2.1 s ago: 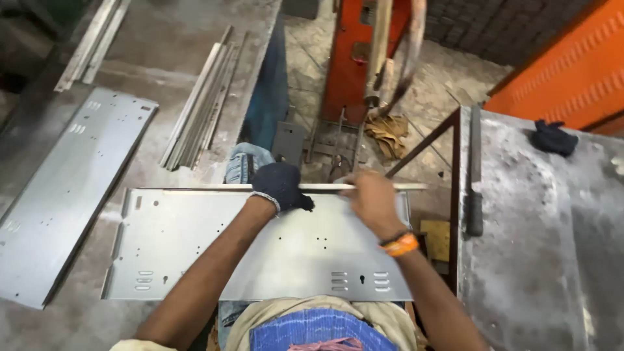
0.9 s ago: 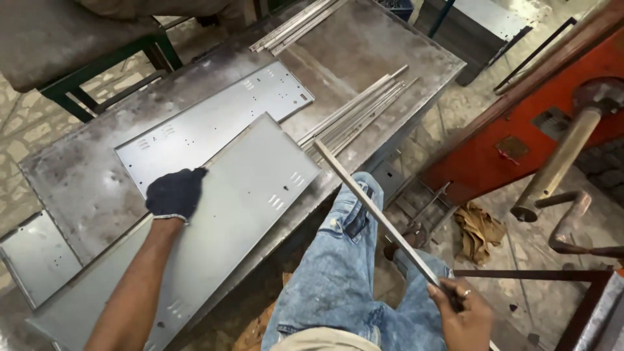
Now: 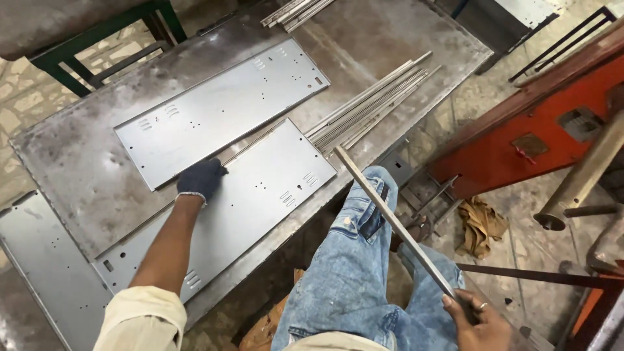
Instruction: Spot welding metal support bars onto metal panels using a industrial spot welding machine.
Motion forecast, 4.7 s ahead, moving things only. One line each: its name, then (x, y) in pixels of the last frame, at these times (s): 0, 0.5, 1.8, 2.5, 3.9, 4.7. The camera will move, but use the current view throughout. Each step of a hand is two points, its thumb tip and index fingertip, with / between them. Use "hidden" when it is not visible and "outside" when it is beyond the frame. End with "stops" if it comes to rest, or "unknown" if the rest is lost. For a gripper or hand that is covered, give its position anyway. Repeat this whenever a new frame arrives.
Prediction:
perforated grey metal panel: (215, 219) (202, 228) (263, 191) (262, 197) (302, 163) (302, 163)
long square metal bar: (414, 246) (411, 241) (393, 235) (392, 239) outside outside
left hand: (225, 170)/(219, 171) (212, 174)/(211, 171) (269, 143)/(265, 145) (264, 141)/(257, 133) (504, 289)/(507, 294) (537, 338)/(527, 345)
right hand: (448, 299)/(456, 292) (447, 297)/(455, 290) (427, 279)/(435, 273) (423, 281)/(431, 275) outside outside

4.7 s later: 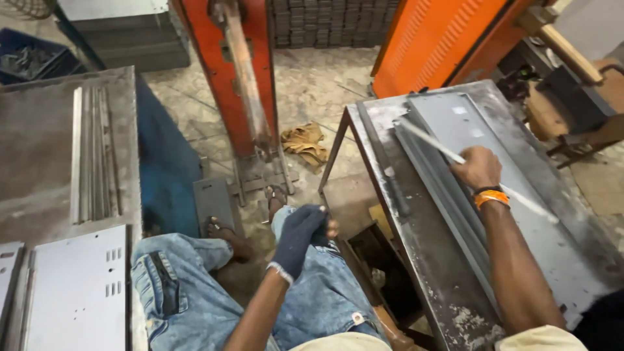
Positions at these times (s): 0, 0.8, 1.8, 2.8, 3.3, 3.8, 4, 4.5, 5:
long square metal bar: (473, 168) (268, 88) (506, 38) (265, 114) (255, 74) (267, 70) (266, 71) (275, 73) (268, 75)
perforated grey metal panel: (507, 200) (413, 122) (296, 140) (258, 138) (265, 132) (282, 137) (280, 136) (295, 141) (289, 150)
left hand: (320, 209)/(326, 217) (381, 166)/(392, 170) (282, 205)/(280, 199) (287, 192)/(285, 172) (292, 216)/(290, 198) (158, 216)/(151, 210) (121, 201)/(116, 194) (125, 198)/(116, 195) (123, 190)/(115, 192)
right hand: (453, 166)/(460, 163) (508, 146)/(544, 129) (385, 126)/(377, 123) (297, 114)/(291, 102) (279, 69)/(287, 66) (296, 71)/(297, 65) (296, 70)/(296, 63) (309, 75)/(306, 66) (303, 72)/(298, 64)

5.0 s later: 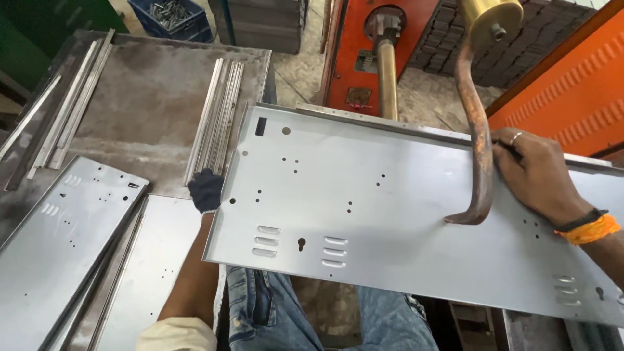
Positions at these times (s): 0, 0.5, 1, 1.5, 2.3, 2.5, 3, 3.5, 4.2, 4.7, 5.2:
long square metal bar: (449, 135) (445, 130) (453, 132) (454, 127) (430, 127) (438, 125) (464, 131) (461, 129) (452, 129) (447, 132) (445, 137)
perforated grey metal panel: (419, 210) (420, 201) (424, 199) (428, 194) (415, 199) (421, 195) (435, 198) (432, 195) (432, 195) (429, 197) (432, 202)
thin metal support strip: (216, 132) (220, 133) (218, 145) (216, 136) (314, 166) (360, 179) (452, 137) (449, 134) (442, 134) (438, 137) (439, 140)
left hand: (226, 174)/(219, 174) (213, 197)/(207, 201) (196, 198)/(199, 202) (199, 199)/(201, 200) unknown
right hand: (498, 149)/(491, 137) (492, 147)/(491, 135) (492, 149)/(490, 137) (501, 147)/(498, 133) (475, 130)/(471, 127) (481, 128)/(473, 127) (482, 142)/(475, 126) (494, 136)/(500, 132) (513, 138)/(505, 124) (509, 142)/(512, 138) (509, 147)/(512, 143)

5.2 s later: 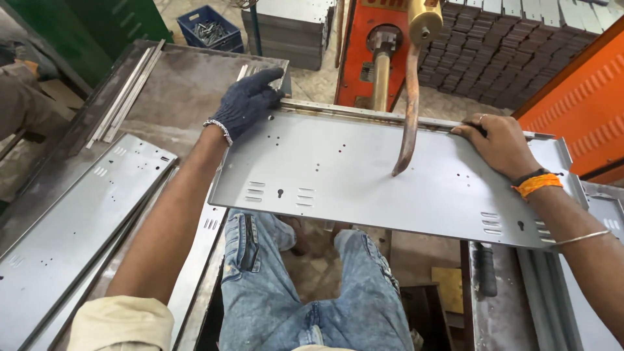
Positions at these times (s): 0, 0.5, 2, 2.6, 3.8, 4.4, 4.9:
long square metal bar: (400, 118) (398, 119) (397, 119) (391, 152) (446, 166) (471, 169) (469, 177)
perforated grey metal panel: (390, 174) (388, 174) (383, 180) (381, 224) (429, 238) (446, 236) (444, 246)
thin metal support strip: (400, 124) (398, 125) (395, 125) (389, 160) (444, 173) (469, 176) (468, 184)
left hand: (273, 91)/(280, 72) (272, 99)/(285, 79) (287, 102)/(282, 97) (273, 143)/(274, 137) (317, 149)/(317, 144) (336, 148)/(340, 142) (337, 159)/(339, 152)
right hand: (457, 129)/(464, 127) (455, 129)/(464, 127) (519, 142)/(518, 132) (527, 179)/(530, 179) (561, 192)/(573, 184) (504, 179)/(518, 182) (502, 187)/(512, 189)

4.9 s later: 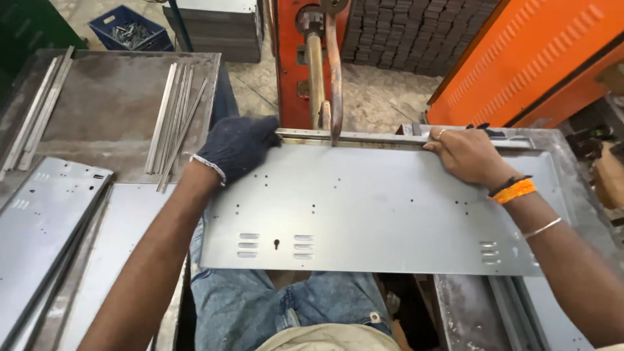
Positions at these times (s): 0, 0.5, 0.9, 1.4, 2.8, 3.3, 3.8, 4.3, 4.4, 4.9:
long square metal bar: (400, 138) (400, 138) (434, 150) (460, 163) (276, 127) (257, 131) (256, 137) (257, 131) stops
perforated grey metal panel: (388, 207) (391, 205) (426, 211) (446, 225) (279, 194) (263, 200) (266, 207) (263, 202) (261, 202) (266, 199)
thin metal support strip: (400, 145) (400, 144) (434, 156) (460, 168) (277, 134) (257, 138) (256, 144) (257, 139) stops
left hand: (273, 141)/(275, 135) (273, 138)/(273, 133) (317, 124)/(308, 122) (328, 125)/(317, 125) (308, 136)/(294, 122) (318, 138)/(312, 136) (267, 133)/(245, 146) (272, 141)/(247, 139) stops
right hand: (431, 143)/(440, 144) (430, 141)/(438, 141) (476, 157)/(481, 155) (491, 170)/(495, 167) (388, 125)/(396, 127) (384, 132)/(391, 135) (383, 133)/(388, 134) stops

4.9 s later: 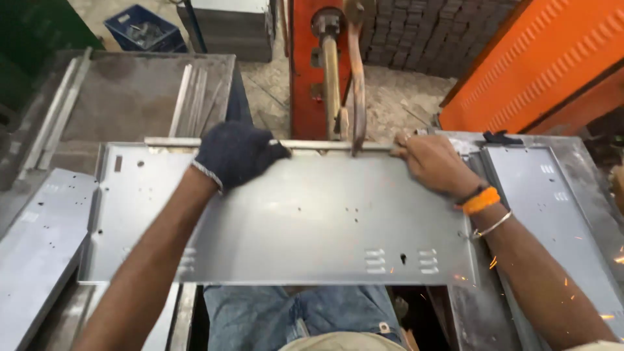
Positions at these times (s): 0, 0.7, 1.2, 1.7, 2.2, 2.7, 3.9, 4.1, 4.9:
long square metal bar: (273, 144) (222, 160) (221, 163) (226, 182) (242, 222) (215, 158) (227, 198) (254, 227) (248, 250)
perforated grey metal panel: (278, 214) (214, 237) (212, 241) (217, 258) (237, 298) (201, 237) (219, 271) (234, 295) (248, 312)
thin metal support strip: (273, 151) (222, 168) (220, 171) (226, 189) (241, 228) (214, 166) (227, 205) (253, 232) (248, 255)
left hand: (285, 157)/(261, 156) (214, 167)/(202, 171) (211, 171)/(198, 176) (218, 187)/(203, 190) (236, 228)/(222, 229) (216, 162)/(207, 166) (213, 204)/(195, 207) (241, 231)/(222, 232) (260, 272)/(247, 243)
right hand: (397, 151)/(405, 150) (381, 152)/(380, 153) (376, 151)/(378, 153) (383, 168)/(384, 170) (394, 205)/(389, 203) (385, 159)/(380, 160) (393, 188)/(393, 187) (402, 214)/(397, 210) (329, 249)/(331, 230)

